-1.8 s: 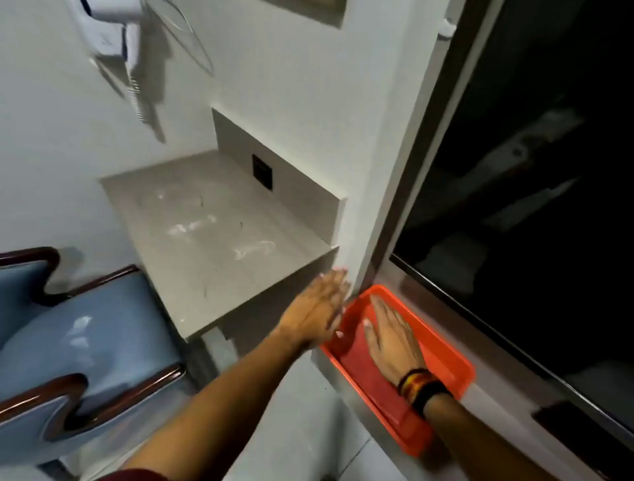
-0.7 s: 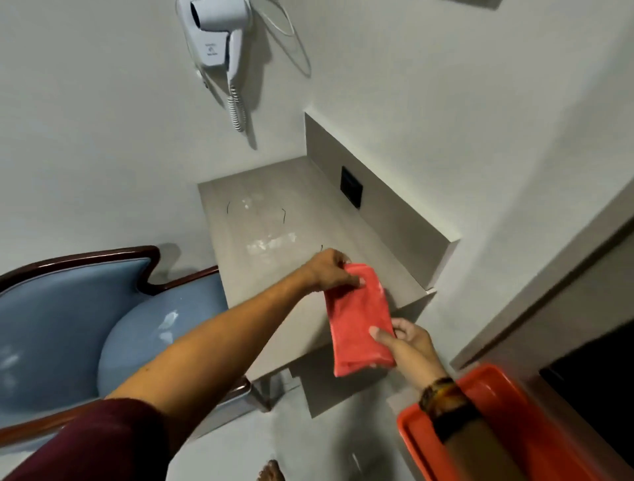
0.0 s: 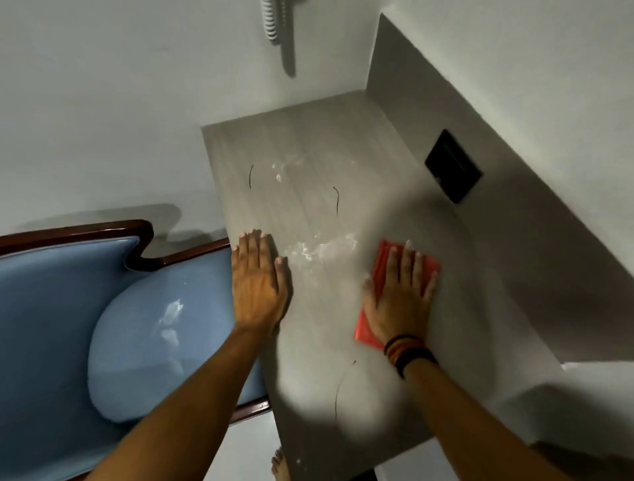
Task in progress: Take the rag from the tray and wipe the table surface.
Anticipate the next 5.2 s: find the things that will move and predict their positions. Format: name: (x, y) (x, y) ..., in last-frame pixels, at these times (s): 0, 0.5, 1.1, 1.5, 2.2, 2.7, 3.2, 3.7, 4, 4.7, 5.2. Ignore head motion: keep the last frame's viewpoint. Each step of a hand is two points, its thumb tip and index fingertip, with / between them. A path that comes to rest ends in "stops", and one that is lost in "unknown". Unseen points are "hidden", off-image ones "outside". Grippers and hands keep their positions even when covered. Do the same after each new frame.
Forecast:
red rag: (394, 295) (385, 264) (415, 323) (413, 256) (342, 196) (330, 168) (353, 175) (299, 201) (276, 178) (228, 154) (226, 150)
left hand: (277, 259)/(258, 234) (272, 255)/(255, 236) (264, 230)/(247, 212) (262, 224)/(246, 210) stops
right hand: (369, 280)/(395, 255) (357, 255)/(379, 229) (396, 307)/(434, 289) (391, 253)/(420, 228) (325, 198)/(338, 174) (312, 164)/(325, 145) (348, 177)/(356, 155) (293, 205)/(286, 178) (272, 178)/(264, 158) (215, 156)/(215, 139) (210, 153)/(215, 136)

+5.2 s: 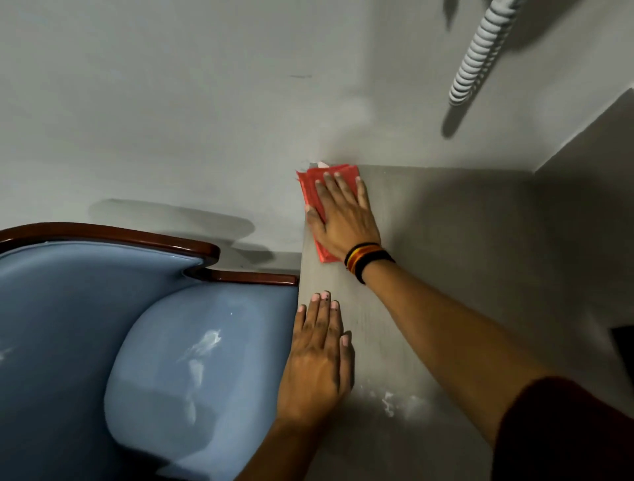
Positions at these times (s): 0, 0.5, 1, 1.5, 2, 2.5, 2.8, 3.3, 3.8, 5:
red rag: (331, 211) (354, 260) (359, 262) (359, 268) (379, 393) (394, 468) outside outside outside outside
left hand: (344, 338)/(334, 302) (342, 339)/(333, 306) (391, 233)/(366, 208) (398, 254)/(376, 223) (426, 388)/(421, 339) outside/(459, 435) outside outside outside/(464, 441) outside
right hand: (311, 208)/(323, 184) (343, 253)/(351, 225) (444, 286)/(473, 261) (440, 286)/(472, 264) (464, 303)/(484, 278) outside outside outside outside outside

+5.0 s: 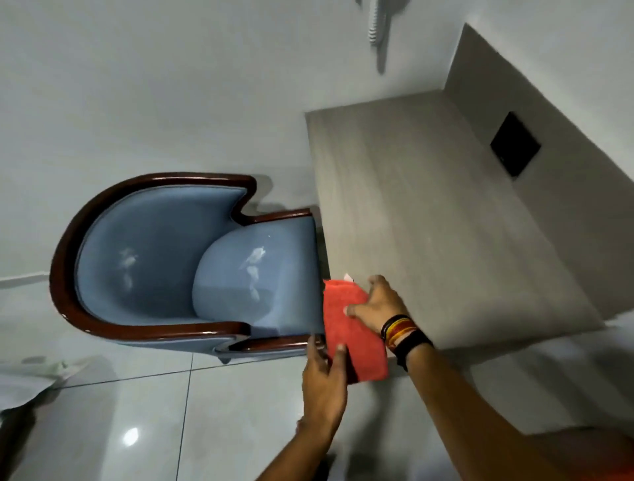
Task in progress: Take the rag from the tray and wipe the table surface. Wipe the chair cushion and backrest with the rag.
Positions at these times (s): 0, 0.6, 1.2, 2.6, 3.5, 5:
red rag: (353, 332) (248, 250) (262, 293) (254, 263) (187, 298) (174, 279)
left hand: (345, 341)/(323, 329) (226, 261)/(236, 252) (211, 271)/(208, 258) (210, 275)/(207, 260) (100, 237)/(120, 228) (90, 236)/(120, 233)
right hand: (344, 310)/(364, 291) (253, 260)/(251, 252) (251, 297)/(261, 275) (244, 266)/(252, 247) (171, 283)/(173, 293) (170, 272)/(187, 265)

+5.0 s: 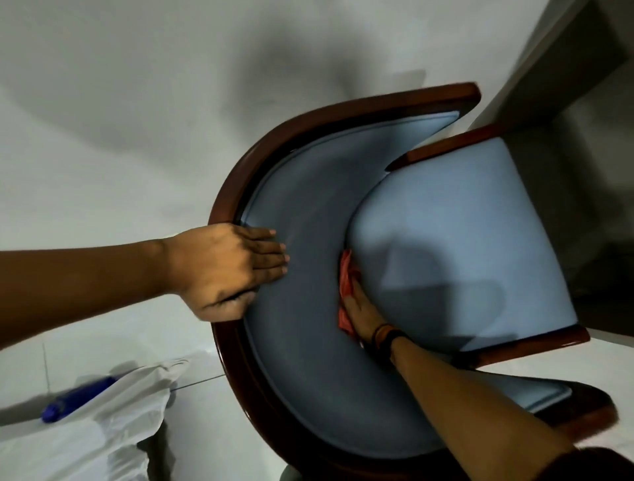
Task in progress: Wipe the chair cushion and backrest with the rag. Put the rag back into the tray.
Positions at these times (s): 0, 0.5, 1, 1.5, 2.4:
red rag: (347, 293) (307, 335) (346, 291) (572, 358) hidden
left hand: (247, 291)/(280, 262) (252, 293)/(274, 267) (254, 285)/(274, 261) (563, 309)/(498, 318) unknown
right hand: (342, 286)/(350, 263) (307, 337)/(306, 291) (344, 293)/(348, 263) (612, 328)/(550, 353) unknown

